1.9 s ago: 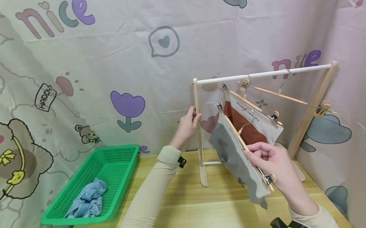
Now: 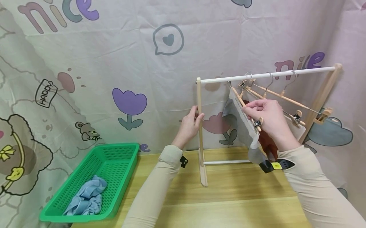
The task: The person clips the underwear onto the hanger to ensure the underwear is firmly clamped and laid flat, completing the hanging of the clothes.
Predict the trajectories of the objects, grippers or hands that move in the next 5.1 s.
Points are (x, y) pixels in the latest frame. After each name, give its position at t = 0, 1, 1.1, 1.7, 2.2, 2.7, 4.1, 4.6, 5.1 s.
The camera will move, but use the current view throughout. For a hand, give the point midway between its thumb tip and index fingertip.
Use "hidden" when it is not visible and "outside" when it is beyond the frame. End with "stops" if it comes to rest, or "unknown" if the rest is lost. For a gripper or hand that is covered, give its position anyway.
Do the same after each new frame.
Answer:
gray underwear on wooden clip hanger: (245, 124) (240, 128) stops
light blue underwear: (88, 197) (88, 197) (88, 197) (88, 197) (88, 197) (88, 197) (96, 194) stops
left hand: (200, 111) (200, 111) (200, 111) (200, 112) (192, 125) (164, 140) (89, 199) unknown
right hand: (242, 108) (235, 111) (236, 111) (239, 110) (260, 110) (225, 157) (164, 216) (166, 216) (169, 218)

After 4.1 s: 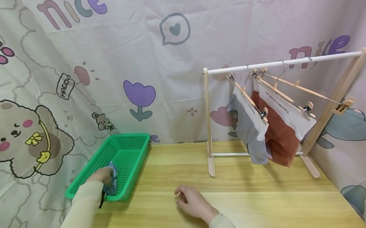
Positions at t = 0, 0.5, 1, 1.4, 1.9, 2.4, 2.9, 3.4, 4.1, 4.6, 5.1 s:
light blue underwear: (111, 179) (110, 179) (110, 179) (109, 179) (124, 163) (175, 162) (184, 179) (187, 184) (187, 185) (183, 181) (184, 181)
right hand: (171, 202) (174, 203) (176, 204) (177, 205) (177, 194) (179, 176) (191, 197) (207, 198) (189, 216) (202, 202) (199, 203)

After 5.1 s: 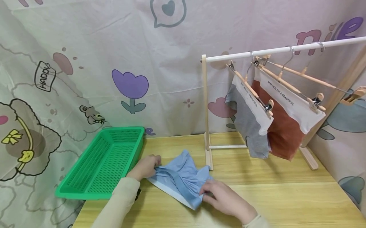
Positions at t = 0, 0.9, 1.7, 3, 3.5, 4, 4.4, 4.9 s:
light blue underwear: (181, 179) (182, 170) (188, 160) (191, 167) (191, 173) (191, 174) (191, 178) (190, 178)
left hand: (155, 170) (173, 160) (159, 125) (159, 178) (164, 195) (163, 201) (162, 201) (162, 198)
right hand: (197, 200) (201, 179) (204, 141) (220, 177) (212, 183) (215, 187) (214, 192) (202, 177)

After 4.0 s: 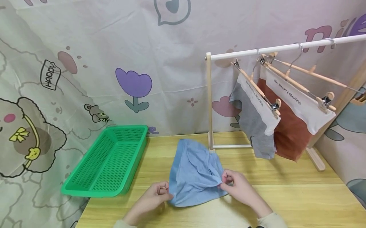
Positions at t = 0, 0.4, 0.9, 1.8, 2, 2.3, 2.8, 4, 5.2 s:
light blue underwear: (195, 174) (195, 177) (193, 177) (191, 177) (191, 177) (192, 178) (191, 182) (199, 196) (195, 200)
left hand: (166, 200) (165, 201) (166, 197) (165, 196) (164, 196) (163, 198) (161, 202) (195, 159) (190, 168)
right hand: (219, 187) (218, 193) (205, 177) (204, 176) (207, 170) (211, 164) (216, 189) (231, 213) (224, 214)

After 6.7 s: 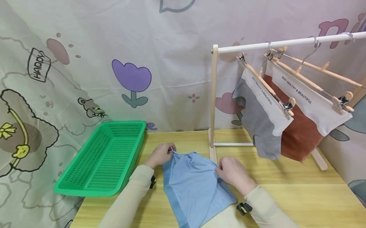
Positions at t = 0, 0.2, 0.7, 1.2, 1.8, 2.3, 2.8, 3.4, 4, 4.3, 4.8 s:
light blue underwear: (196, 188) (195, 188) (188, 188) (184, 174) (183, 170) (184, 169) (185, 171) (184, 171) (182, 183) (189, 172) (191, 177)
left hand: (170, 154) (166, 153) (162, 155) (154, 151) (149, 138) (165, 151) (163, 160) (164, 214) (147, 174) (158, 129) (172, 165)
right hand: (217, 173) (213, 173) (186, 159) (192, 147) (197, 141) (186, 164) (203, 202) (207, 190) (211, 178) (208, 140) (210, 194)

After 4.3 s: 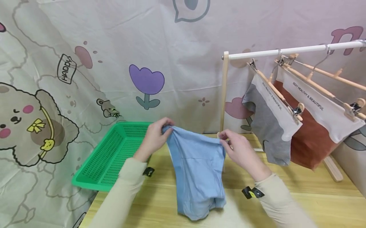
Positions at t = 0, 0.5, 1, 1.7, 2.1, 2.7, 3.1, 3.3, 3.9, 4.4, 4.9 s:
light blue underwear: (197, 172) (199, 178) (200, 176) (198, 173) (196, 185) (194, 183) (195, 183) (195, 180) (191, 177) (189, 174) (194, 180)
left hand: (169, 129) (181, 166) (173, 163) (182, 211) (165, 221) (184, 183) (183, 190) (186, 211) (169, 202) (185, 204) (190, 219)
right hand: (217, 143) (217, 195) (226, 199) (221, 195) (216, 216) (217, 184) (221, 190) (213, 181) (197, 152) (199, 193) (214, 211)

